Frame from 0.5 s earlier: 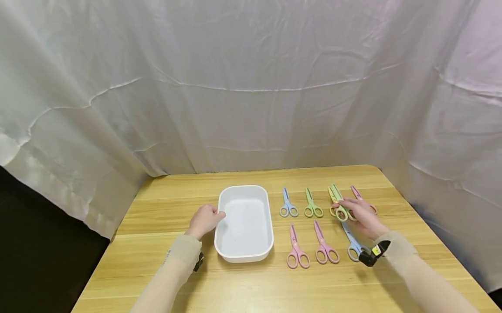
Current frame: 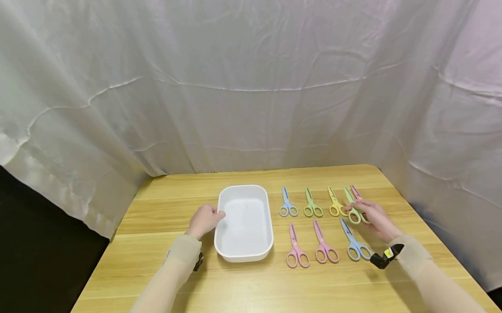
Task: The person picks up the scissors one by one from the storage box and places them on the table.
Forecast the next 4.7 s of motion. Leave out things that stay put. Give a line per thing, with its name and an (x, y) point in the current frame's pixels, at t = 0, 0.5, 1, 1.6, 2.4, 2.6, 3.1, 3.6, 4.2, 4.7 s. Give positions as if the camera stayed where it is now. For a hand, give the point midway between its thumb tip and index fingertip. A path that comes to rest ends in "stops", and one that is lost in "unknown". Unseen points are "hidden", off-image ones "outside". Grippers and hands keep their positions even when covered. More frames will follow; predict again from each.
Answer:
light green scissors: (354, 209) (365, 213) (372, 218) (379, 224) (384, 232) (385, 234) (386, 239) stops
right hand: (351, 204) (362, 206) (366, 211) (372, 217) (377, 226) (378, 228) (380, 234) (382, 236) stops

